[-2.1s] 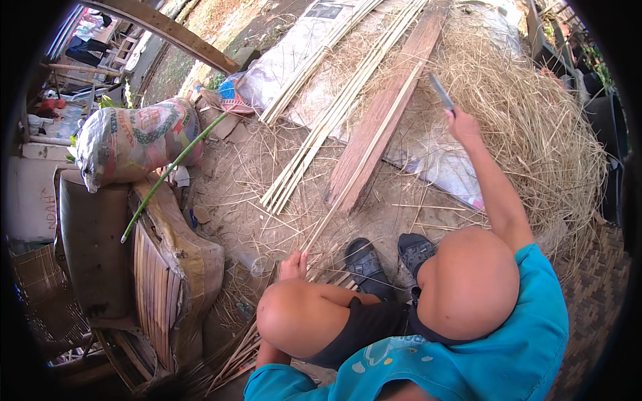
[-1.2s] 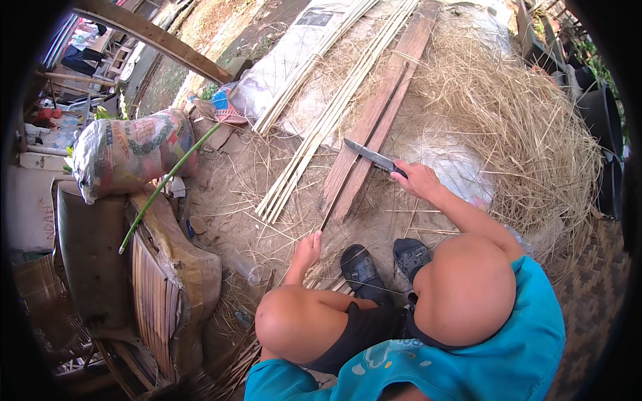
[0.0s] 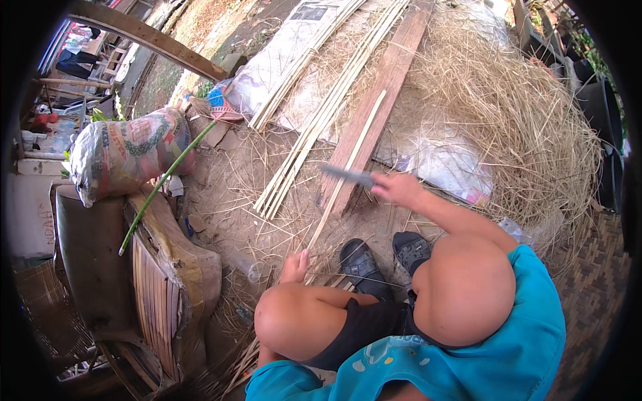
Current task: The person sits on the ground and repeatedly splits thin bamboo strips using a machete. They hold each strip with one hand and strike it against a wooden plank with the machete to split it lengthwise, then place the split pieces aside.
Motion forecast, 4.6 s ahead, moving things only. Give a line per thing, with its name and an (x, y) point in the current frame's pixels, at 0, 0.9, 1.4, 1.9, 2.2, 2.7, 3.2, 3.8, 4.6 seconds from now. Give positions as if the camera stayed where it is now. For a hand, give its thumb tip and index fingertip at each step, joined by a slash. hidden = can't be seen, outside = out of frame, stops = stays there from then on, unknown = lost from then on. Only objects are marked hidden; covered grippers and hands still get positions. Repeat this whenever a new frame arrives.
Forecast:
machete with black handle: (352, 176) (415, 113) (398, 122) (394, 117) (384, 144) (383, 150) (387, 150) (388, 153) (390, 156)
thin bamboo strip: (341, 180) (341, 191) (337, 189) (333, 196) (337, 188) (352, 239) (350, 215) hidden hidden
left hand: (306, 252)/(306, 264) (317, 236)/(313, 246) (319, 227)/(317, 235) (312, 233)/(313, 244) (320, 223)/(313, 229) (311, 273)/(309, 274) (333, 251)/(328, 254) (280, 261)/(272, 261) (303, 153)/(302, 148)
right hand: (376, 192)/(379, 181) (423, 135)/(427, 131) (411, 140)/(416, 138) (404, 133)/(409, 130) (397, 166)/(402, 158) (400, 170)/(402, 159) (402, 172)/(404, 160) (403, 174)/(404, 162) (403, 178)/(406, 167)

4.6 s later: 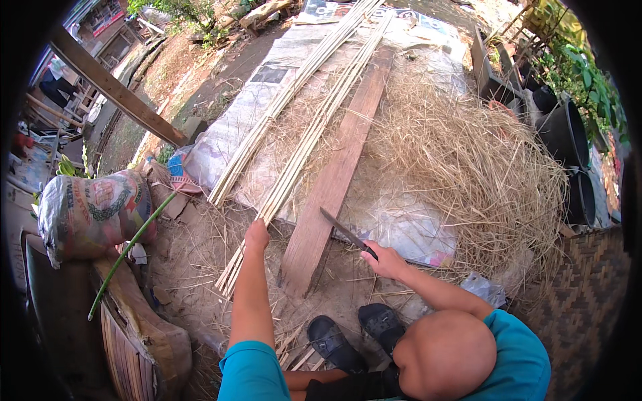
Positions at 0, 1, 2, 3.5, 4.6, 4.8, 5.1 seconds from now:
machete with black handle: (348, 234) (323, 269) (311, 228) (337, 218) (360, 165) (323, 242) (308, 247)
thin bamboo strip: (313, 135) (276, 126) (344, 156) (329, 192) (328, 186) (332, 197) (325, 191)
left hand: (262, 231)/(261, 225) (254, 179)/(253, 186) (342, 173)/(341, 182) (293, 289)/(294, 304) (287, 311)/(288, 319) (290, 325)/(284, 330) (280, 326)/(282, 334)
right hand: (363, 255)/(365, 242) (351, 289)/(348, 272) (333, 265)/(331, 264) (355, 254)/(351, 236) (369, 205)/(370, 198) (359, 242)/(359, 232) (334, 261)/(330, 247)

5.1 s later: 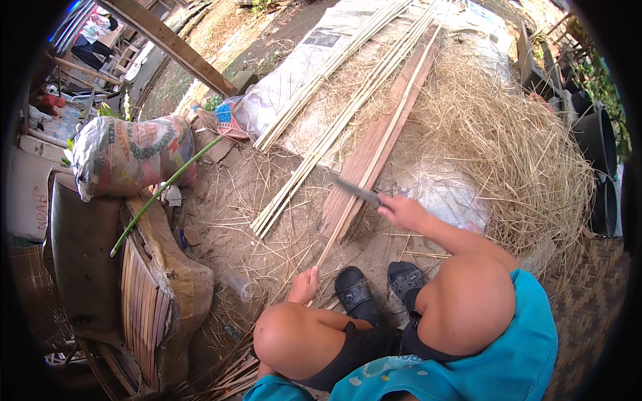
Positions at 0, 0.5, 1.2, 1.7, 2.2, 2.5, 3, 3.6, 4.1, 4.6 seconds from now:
machete with black handle: (360, 192) (347, 237) (358, 211) (347, 245) (379, 177) (439, 115) (458, 118) (373, 174) (385, 172) (408, 146)
thin bamboo strip: (383, 143) (392, 138) (382, 149) (384, 154) (378, 161) (376, 176) (374, 166) (374, 157) (376, 163) (374, 167)
left hand: (316, 267)/(315, 277) (322, 254)/(325, 267) (312, 269)/(306, 275) (311, 263)/(309, 276) (299, 284)/(298, 298) (290, 301)/(288, 309) (303, 274)/(298, 281) (307, 259)/(311, 268) (315, 267)/(317, 279) (301, 276)/(300, 288)
right hand: (383, 210)/(381, 196) (385, 222)/(381, 207) (387, 209)/(385, 198) (393, 217)/(395, 204) (397, 194)/(399, 184) (446, 135)/(451, 137) (458, 137)/(463, 136) (392, 194)/(393, 183) (407, 187)/(408, 176) (420, 164)/(422, 155)

